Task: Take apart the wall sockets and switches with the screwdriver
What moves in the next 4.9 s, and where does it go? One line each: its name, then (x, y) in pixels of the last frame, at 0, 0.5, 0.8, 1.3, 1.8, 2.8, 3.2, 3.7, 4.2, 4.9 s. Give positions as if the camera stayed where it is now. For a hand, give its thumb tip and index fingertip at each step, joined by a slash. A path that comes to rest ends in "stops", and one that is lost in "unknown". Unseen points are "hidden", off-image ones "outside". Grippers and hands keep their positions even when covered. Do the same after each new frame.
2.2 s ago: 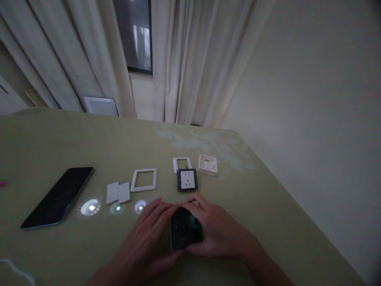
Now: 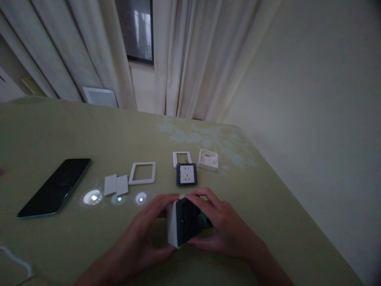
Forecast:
black switch module: (188, 221) (187, 217) (181, 217) (180, 217) (181, 218) (178, 220) (178, 215) stops
white switch back box: (173, 224) (172, 217) (171, 205) (167, 208) (167, 209) (164, 210) (162, 207) (164, 210) (165, 213) (163, 210)
green-handled screwdriver: (205, 221) (203, 220) (197, 228) (197, 226) (200, 225) (198, 227) (198, 221) (201, 222) (202, 222) (202, 226)
left hand: (170, 241)/(179, 199) (181, 241)/(178, 194) (177, 218)/(177, 194) (175, 217)/(175, 192) (173, 214)/(175, 191) (171, 217)/(171, 194) (169, 212)/(169, 190) (173, 221)/(172, 191) (175, 225)/(175, 189) (171, 218)/(171, 188)
right hand: (190, 243)/(183, 196) (189, 234)/(184, 194) (187, 231)/(182, 196) (183, 236)/(179, 196) (180, 244)/(179, 196) (176, 244)/(181, 197) (179, 235)/(184, 194) (180, 233)/(185, 194) stops

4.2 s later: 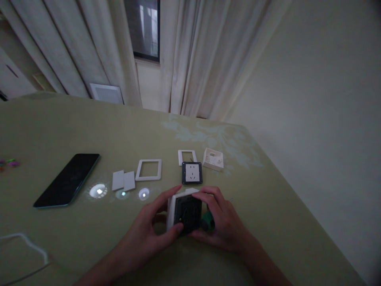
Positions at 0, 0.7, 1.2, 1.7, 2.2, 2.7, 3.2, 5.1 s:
black switch module: (188, 214) (185, 214) (187, 220) (185, 229) (185, 226) (187, 216) (190, 218) (190, 225)
white switch back box: (171, 210) (169, 207) (183, 202) (187, 209) (186, 206) (173, 210) (188, 236) (189, 237)
green-handled screwdriver: (208, 221) (207, 225) (206, 227) (209, 241) (212, 244) (206, 221) (229, 219) hidden
left hand: (181, 222)/(181, 187) (177, 215)/(177, 186) (176, 228)/(177, 196) (170, 236)/(176, 204) (170, 235)/(170, 198) (179, 215)/(180, 193) (177, 235)/(183, 196) (180, 233)/(185, 203)
right hand: (189, 231)/(193, 195) (188, 229)/(192, 194) (194, 227)/(196, 203) (201, 224)/(196, 221) (199, 231)/(198, 215) (188, 242)/(188, 197) (201, 239)/(202, 203) (196, 211)/(179, 187)

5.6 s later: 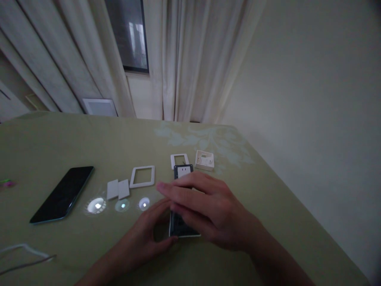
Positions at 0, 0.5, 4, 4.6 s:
black switch module: (182, 226) (180, 227) (174, 231) (175, 231)
green-handled screwdriver: (177, 207) (177, 203) (174, 211) (169, 211)
right hand: (175, 207)/(158, 187) (176, 214)/(156, 181) (171, 225)/(152, 201) (164, 221)/(149, 196)

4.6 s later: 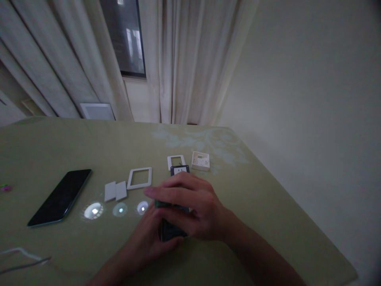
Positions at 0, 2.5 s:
right hand: (157, 214)/(143, 192) (151, 224)/(158, 197)

